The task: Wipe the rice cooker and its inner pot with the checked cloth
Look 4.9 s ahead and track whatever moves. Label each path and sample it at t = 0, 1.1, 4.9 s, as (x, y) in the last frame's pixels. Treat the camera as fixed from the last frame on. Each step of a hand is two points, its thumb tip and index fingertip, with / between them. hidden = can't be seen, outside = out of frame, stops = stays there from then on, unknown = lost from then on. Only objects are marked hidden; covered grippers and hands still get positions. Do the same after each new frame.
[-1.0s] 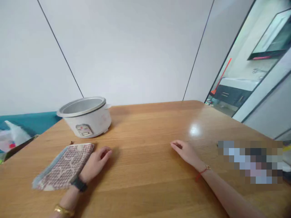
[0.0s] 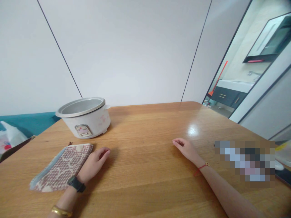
white rice cooker body: (86, 122) (86, 122) (103, 114)
silver metal inner pot: (81, 107) (81, 107) (100, 100)
left hand: (110, 151)/(110, 153) (110, 151)/(108, 154) (85, 103)/(79, 99)
right hand: (173, 142)/(172, 143) (173, 141)/(173, 145) (116, 99)/(123, 96)

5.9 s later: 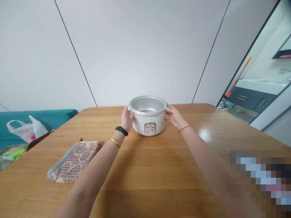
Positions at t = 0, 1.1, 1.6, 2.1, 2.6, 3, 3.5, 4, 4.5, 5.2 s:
silver metal inner pot: (148, 105) (149, 104) (133, 115) (104, 135) (127, 153) (130, 152) (131, 164) (148, 161) (157, 158) (153, 150)
checked cloth: (74, 161) (74, 161) (74, 161) (170, 160) (144, 147) (126, 162) (129, 174) (140, 174) (152, 170) (152, 165)
right hand: (165, 108)/(165, 104) (169, 133)/(166, 127) unknown

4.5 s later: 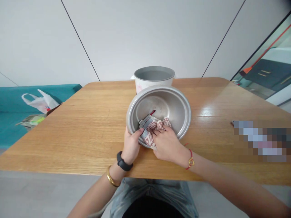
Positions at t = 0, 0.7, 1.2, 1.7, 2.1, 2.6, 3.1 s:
silver metal inner pot: (159, 117) (156, 111) (150, 113) (157, 117) (157, 113) (149, 104) (149, 108)
checked cloth: (153, 130) (154, 126) (147, 130) (149, 128) (156, 106) (161, 101) (161, 87)
left hand: (142, 123)/(136, 114) (140, 123)/(134, 116) (137, 123)/(130, 119) (142, 132)/(137, 125) (140, 124)/(139, 112) (123, 115)/(123, 102) (127, 118)/(126, 107)
right hand: (154, 144)/(153, 136) (157, 144)/(156, 133) (149, 147)/(151, 136) (151, 139)/(146, 132) (152, 111)/(149, 100) (158, 116)/(153, 116) (166, 104)/(156, 106)

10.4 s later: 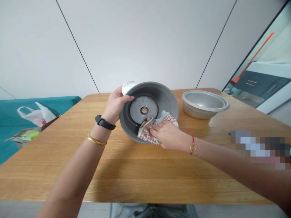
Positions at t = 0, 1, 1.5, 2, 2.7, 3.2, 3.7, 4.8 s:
white rice cooker body: (149, 111) (145, 110) (146, 105) (142, 110) (147, 104) (155, 112) (154, 108) (155, 108)
checked cloth: (156, 128) (156, 124) (144, 126) (153, 123) (148, 125) (157, 106) (151, 102) (212, 123)
left hand: (134, 99)/(132, 86) (127, 111)/(124, 94) (129, 118)/(124, 113) (122, 109)/(108, 95) (133, 111)/(123, 98) (134, 117)/(134, 99) (134, 112)/(133, 96) (140, 98)/(137, 95)
right hand: (159, 139)/(154, 133) (156, 129)/(154, 129) (146, 129)/(144, 128) (154, 130)/(150, 128) (154, 131)/(148, 128) (163, 106)/(163, 104) (150, 106)/(145, 104) (213, 120)/(216, 117)

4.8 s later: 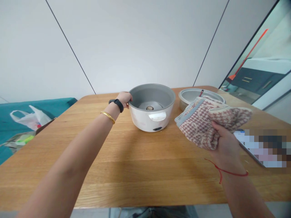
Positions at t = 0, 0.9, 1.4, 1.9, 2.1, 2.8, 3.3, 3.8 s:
white rice cooker body: (151, 108) (148, 105) (140, 102) (136, 106) (138, 104) (133, 106) (135, 91) (129, 115)
checked cloth: (209, 122) (187, 130) (138, 146) (152, 93) (136, 118) (136, 128) hidden hidden
left hand: (136, 99)/(133, 96) (150, 102)/(144, 98) (133, 97)/(124, 98) (128, 104)/(121, 105) (127, 101)/(123, 103) (124, 104)/(119, 105) (108, 102)/(111, 99) (100, 117)/(99, 111)
right hand: (210, 119)/(212, 116) (187, 130)/(183, 122) (146, 147)/(141, 143) (155, 102)/(154, 93) (131, 132)/(127, 117) (132, 136)/(125, 125) unknown

